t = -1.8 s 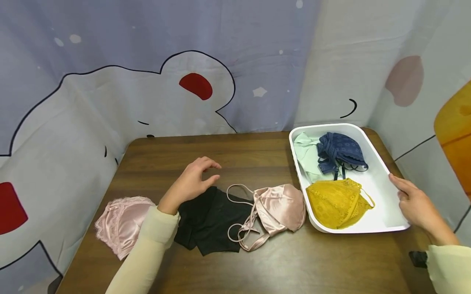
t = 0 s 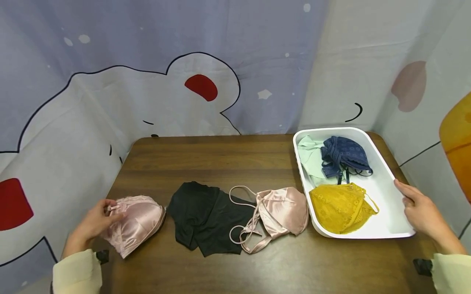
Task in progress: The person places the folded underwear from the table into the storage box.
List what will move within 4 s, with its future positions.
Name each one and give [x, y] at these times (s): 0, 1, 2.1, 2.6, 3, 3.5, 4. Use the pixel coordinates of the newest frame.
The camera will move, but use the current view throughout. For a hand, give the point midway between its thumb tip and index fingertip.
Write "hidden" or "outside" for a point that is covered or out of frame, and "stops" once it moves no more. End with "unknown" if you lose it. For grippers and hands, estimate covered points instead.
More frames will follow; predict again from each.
pink satin bra with lace trim: [134, 224] [140, 226] [133, 198] [137, 189] [146, 177] [177, 167] [203, 160]
left hand: [122, 208] [128, 209] [105, 189] [109, 184] [116, 172] [148, 156] [174, 148]

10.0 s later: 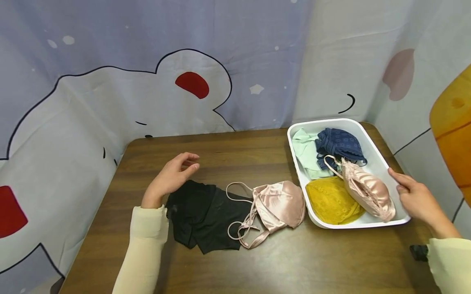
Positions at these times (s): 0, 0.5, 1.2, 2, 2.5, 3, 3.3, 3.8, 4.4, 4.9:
black underwear: [205, 216] [205, 216] [205, 216] [203, 210] [189, 192] [174, 167] [178, 156] [196, 146] [220, 127] [254, 118]
left hand: [198, 162] [178, 179] [177, 188] [177, 180] [161, 168] [149, 153] [155, 144] [174, 132] [201, 114] [237, 104]

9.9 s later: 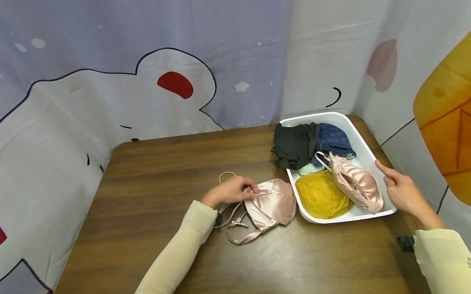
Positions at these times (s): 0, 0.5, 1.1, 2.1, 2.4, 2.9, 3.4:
pink satin bra with thin straps: [269, 203] [266, 203] [254, 186] [241, 137] [239, 130] [246, 117] hidden
left hand: [253, 194] [250, 188] [237, 173] [215, 136] [214, 131] [219, 121] unknown

